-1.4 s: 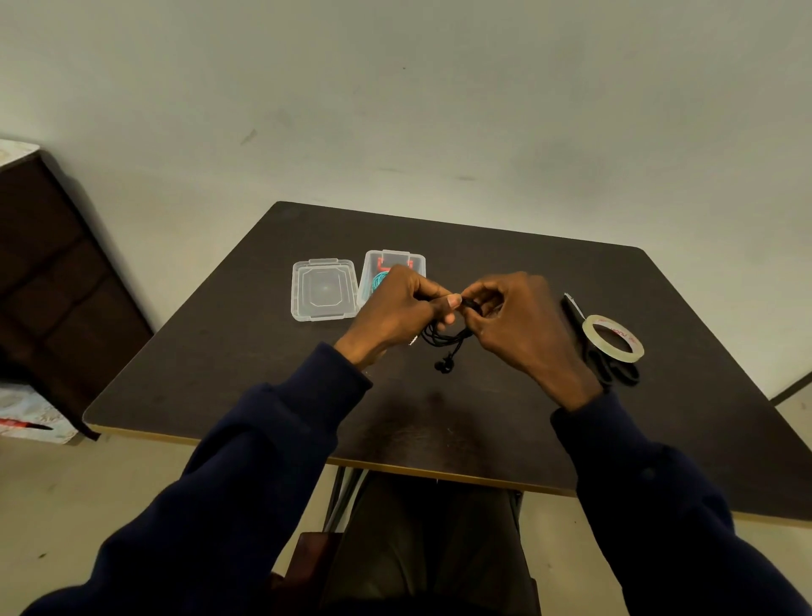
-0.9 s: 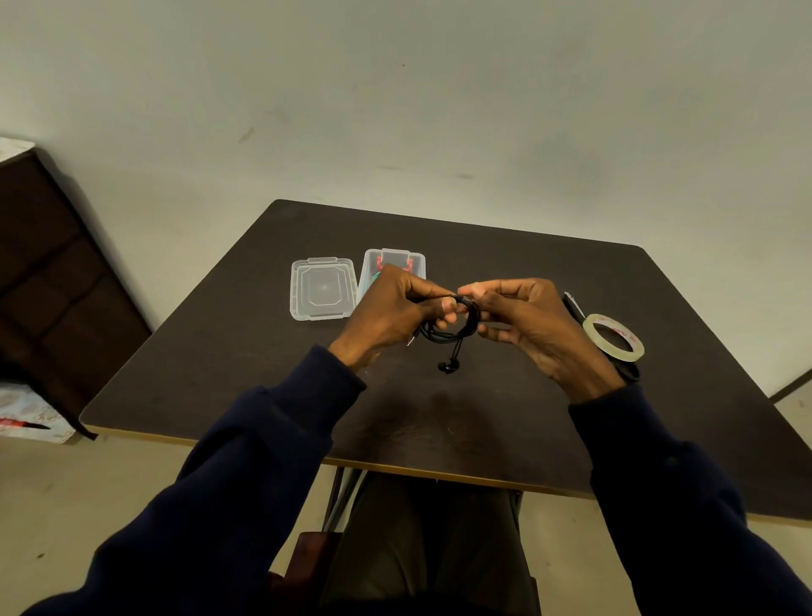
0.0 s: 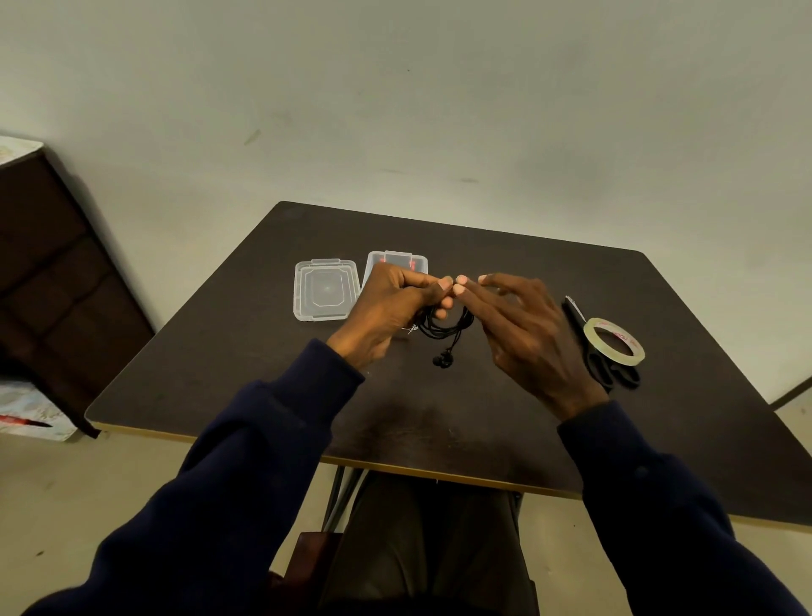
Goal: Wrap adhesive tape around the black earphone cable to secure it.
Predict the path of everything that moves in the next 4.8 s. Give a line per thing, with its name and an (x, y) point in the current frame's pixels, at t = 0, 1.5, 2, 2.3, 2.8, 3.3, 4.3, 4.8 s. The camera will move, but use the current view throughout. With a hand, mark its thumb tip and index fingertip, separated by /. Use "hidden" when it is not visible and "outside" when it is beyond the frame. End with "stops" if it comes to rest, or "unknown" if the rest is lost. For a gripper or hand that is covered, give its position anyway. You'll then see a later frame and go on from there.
black coiled earphones: (445, 323) (451, 299) (441, 294) (443, 294) (448, 295) (450, 295) (465, 301) (465, 303)
left hand: (446, 284)/(452, 293) (443, 269)/(446, 276) (431, 265)/(434, 272) (434, 265)/(437, 272) (437, 269)/(443, 271) (439, 270)/(445, 274) (451, 275)/(457, 272) (451, 280)/(457, 275)
right hand: (484, 307)/(468, 280) (475, 338)/(468, 321) (486, 327)/(477, 316) (483, 326)/(471, 317) (471, 336)/(462, 325) (485, 327)/(481, 311) (472, 314)/(468, 296) (475, 314)/(467, 289)

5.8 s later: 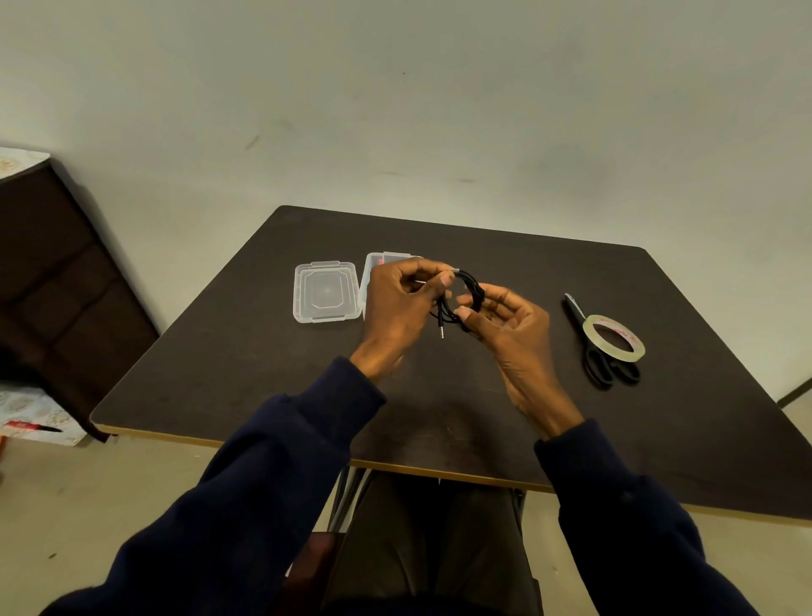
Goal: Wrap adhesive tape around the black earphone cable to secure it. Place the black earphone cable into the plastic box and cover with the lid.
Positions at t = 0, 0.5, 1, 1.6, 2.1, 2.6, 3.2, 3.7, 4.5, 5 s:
black coiled earphones: (459, 298) (450, 297) (456, 313) (490, 314) (507, 312) (490, 313) (472, 335) (460, 366) (457, 362) (450, 368)
clear plastic box with red latches: (382, 264) (382, 264) (382, 264) (414, 293) (439, 328) (439, 335) (446, 352) (439, 354) stops
blue coiled earphones: hidden hidden hidden (409, 294) (432, 324) (430, 329) (424, 355) (417, 357) (418, 349) (416, 357)
left hand: (447, 275)/(448, 271) (436, 272)/(439, 281) (419, 287)/(418, 283) (404, 328)/(410, 308) (410, 314)/(398, 296) (422, 287)/(422, 283) (405, 328)/(397, 313) (400, 336)/(395, 300) (420, 334)/(400, 325) (414, 345)/(390, 323)
right hand: (461, 313)/(470, 292) (475, 316)/(471, 298) (468, 319)/(468, 309) (509, 314)/(508, 312) (529, 308)/(526, 305) (509, 306)/(507, 305) (474, 315)/(470, 309) (446, 343)/(434, 346) (447, 344)/(435, 342) (438, 356)/(426, 352)

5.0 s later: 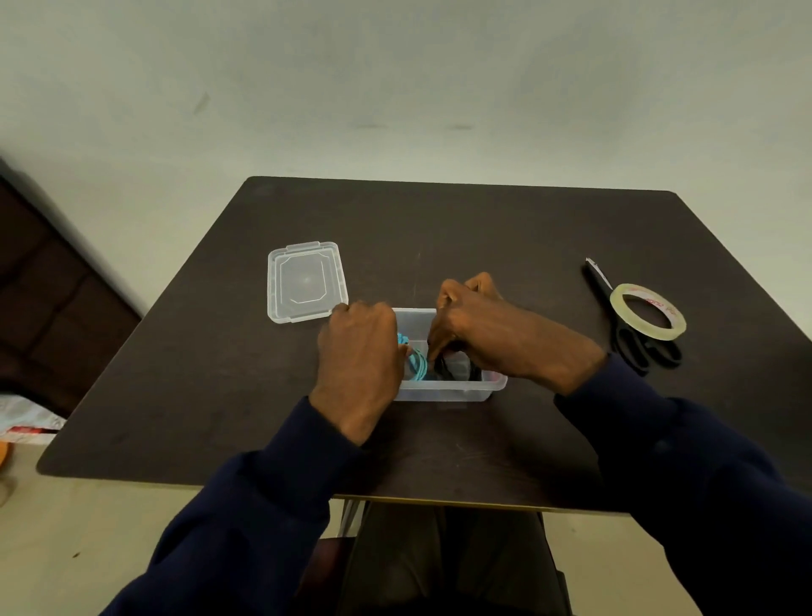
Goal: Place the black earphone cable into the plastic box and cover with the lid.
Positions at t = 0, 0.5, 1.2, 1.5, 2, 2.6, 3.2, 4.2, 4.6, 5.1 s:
black coiled earphones: (455, 367) (461, 358) (464, 362) (465, 365) (472, 358) stops
clear plastic box with red latches: (436, 358) (436, 358) (443, 364) (449, 358) (446, 361) (451, 355) (458, 347) stops
clear plastic lid: (307, 282) (307, 282) (307, 282) (307, 282) (307, 282) (307, 282) (307, 282) (363, 254) (429, 243) (457, 325)
left hand: (410, 344)/(380, 319) (400, 325)/(374, 306) (386, 329)/(389, 317) (387, 326)/(390, 316) (388, 326)/(390, 315) (382, 329)/(382, 318) (313, 291)/(288, 274) (310, 250)/(313, 238) (383, 262)/(377, 241) (391, 333)/(375, 308)
right hand: (440, 355)/(426, 350) (472, 330)/(461, 327) (430, 373)/(410, 368) (466, 348)/(449, 334) (435, 356)/(421, 346) (509, 330)/(513, 323) (538, 327)/(531, 334) (523, 318)/(521, 320) (531, 200)/(502, 238) (514, 312)/(514, 301)

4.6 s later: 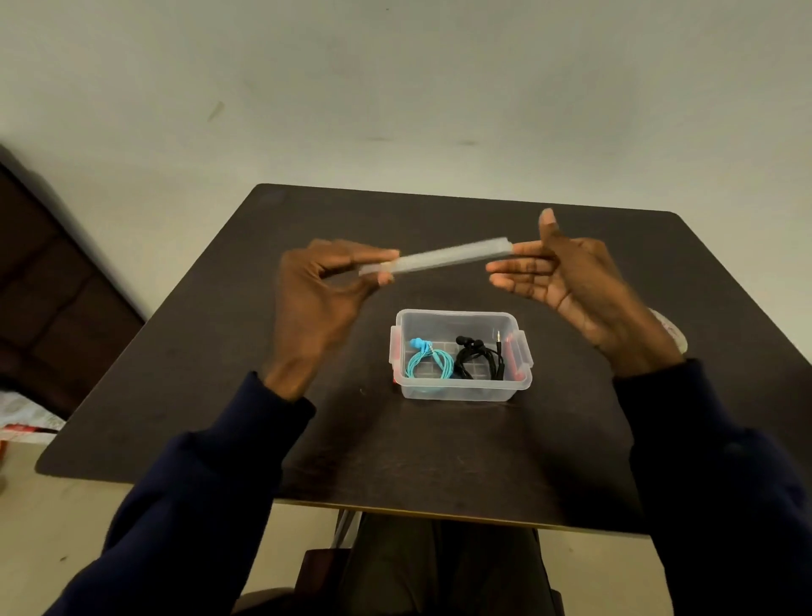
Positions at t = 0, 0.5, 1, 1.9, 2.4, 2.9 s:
black coiled earphones: (478, 359) (478, 359) (478, 359) (482, 359) (485, 296) (480, 283)
clear plastic box with red latches: (461, 356) (461, 356) (459, 367) (459, 364) (468, 307) (465, 293)
clear plastic lid: (435, 257) (461, 339) (460, 342) (461, 342) (469, 285) (466, 272)
blue coiled earphones: (429, 359) (429, 359) (429, 359) (435, 353) (444, 294) (438, 281)
left hand: (390, 274)/(385, 253) (395, 344)/(380, 318) (405, 326)/(408, 332) (399, 337)/(398, 332) (416, 282)/(416, 282) (415, 270)/(416, 269)
right hand: (537, 218)/(507, 254) (518, 327)/(518, 316) (512, 332)/(520, 324) (520, 344)/(517, 340) (520, 288)/(516, 290) (515, 279)/(509, 284)

